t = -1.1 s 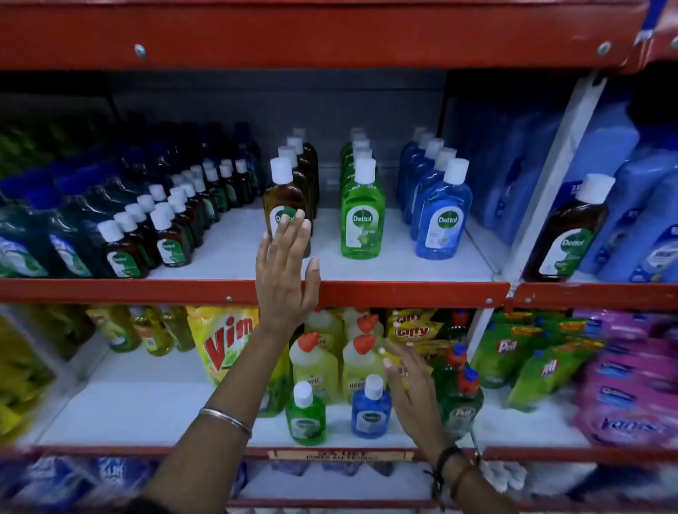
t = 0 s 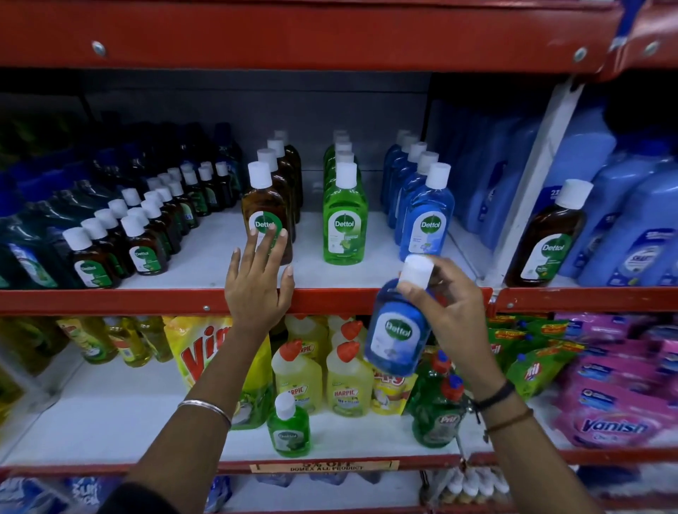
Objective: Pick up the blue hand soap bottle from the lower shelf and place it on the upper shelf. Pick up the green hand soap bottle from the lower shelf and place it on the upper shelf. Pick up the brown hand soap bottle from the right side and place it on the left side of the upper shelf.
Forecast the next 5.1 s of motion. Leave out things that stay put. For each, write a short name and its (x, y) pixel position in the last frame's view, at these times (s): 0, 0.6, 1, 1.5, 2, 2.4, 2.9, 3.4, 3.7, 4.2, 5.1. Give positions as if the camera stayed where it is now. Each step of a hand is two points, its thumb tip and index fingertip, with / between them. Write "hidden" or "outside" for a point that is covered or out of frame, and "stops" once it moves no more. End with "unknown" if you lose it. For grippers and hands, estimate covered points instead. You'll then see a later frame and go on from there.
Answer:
blue Dettol bottle: (399, 323) (441, 236) (435, 246) (439, 239) stops
green Dettol bottle: (288, 429) (288, 429) (288, 429) (288, 429) (285, 429) (309, 375) (348, 223) (343, 243) stops
left hand: (287, 263)/(279, 231) (285, 265)/(278, 231) (283, 271)/(276, 236) (259, 267)/(249, 233) (260, 269)/(253, 234) (261, 268)/(254, 234) (260, 268)/(254, 236) (259, 266)/(252, 235) (260, 268)/(254, 237) stops
right hand: (404, 286)/(410, 262) (445, 191)/(454, 179) (439, 206)/(453, 189) (346, 336)/(346, 314) (274, 423)/(281, 398) (304, 351)/(310, 322) (357, 172)/(365, 156) (336, 203)/(344, 179) (354, 211)/(366, 189) (563, 203)/(587, 189) (550, 185)/(597, 169)

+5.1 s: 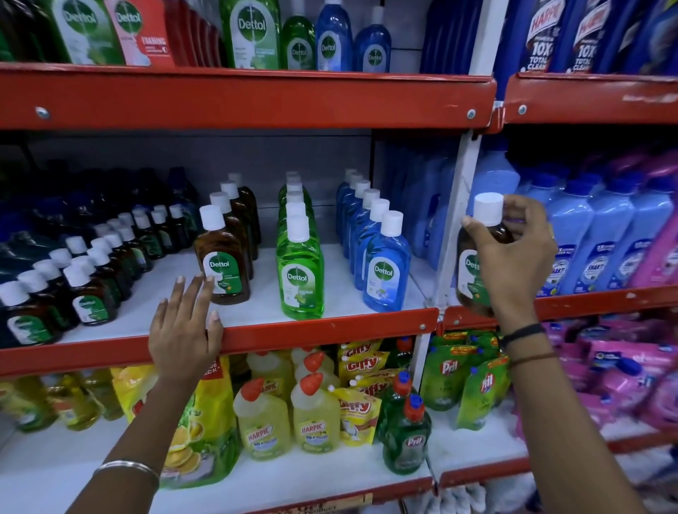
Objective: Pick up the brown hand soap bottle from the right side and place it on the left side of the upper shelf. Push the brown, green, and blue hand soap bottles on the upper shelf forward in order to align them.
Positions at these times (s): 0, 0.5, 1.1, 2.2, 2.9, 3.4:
brown Dettol bottle: (480, 260) (286, 278) (214, 279) (207, 280) (212, 278) (212, 278)
left hand: (211, 307)/(207, 282) (182, 312)/(177, 282) (177, 309)/(175, 278) (157, 286)/(179, 256) (260, 271)/(274, 247) (276, 277)/(274, 246)
right hand: (466, 215)/(500, 201) (269, 223)/(298, 204) (187, 241)/(213, 224) (230, 265)/(223, 260) (330, 268)/(321, 252) (343, 264)/(332, 251)

